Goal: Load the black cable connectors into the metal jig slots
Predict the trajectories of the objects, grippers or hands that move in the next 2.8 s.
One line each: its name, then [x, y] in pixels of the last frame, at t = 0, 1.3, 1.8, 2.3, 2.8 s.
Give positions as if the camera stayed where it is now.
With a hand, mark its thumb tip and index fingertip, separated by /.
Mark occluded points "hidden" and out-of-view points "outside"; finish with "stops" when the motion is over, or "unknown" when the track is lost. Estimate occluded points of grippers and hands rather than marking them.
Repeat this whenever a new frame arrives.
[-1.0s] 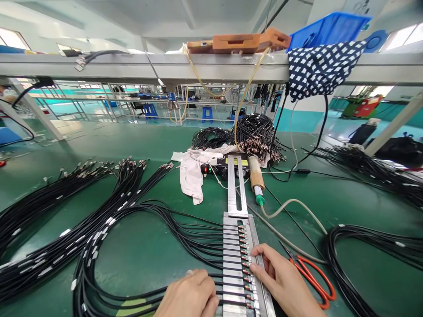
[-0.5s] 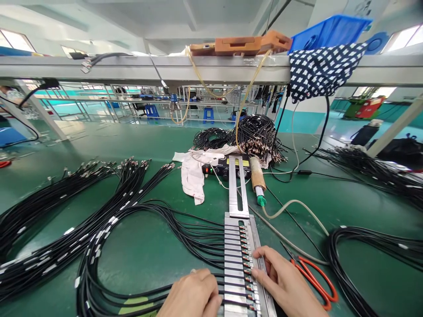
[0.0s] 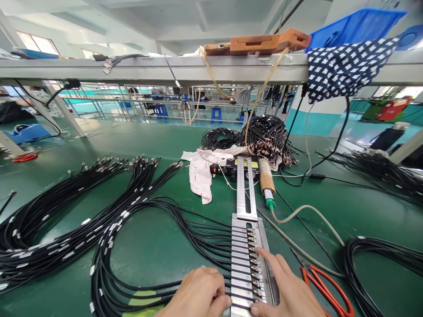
left hand: [224, 303]/[222, 309] outside [207, 314]/outside [209, 306]/outside [210, 307]/[218, 316]
right hand: [264, 305]/[255, 251] [269, 291]/[258, 250] [263, 281]/[258, 254] [263, 277]/[256, 253] [264, 276]/[258, 254]

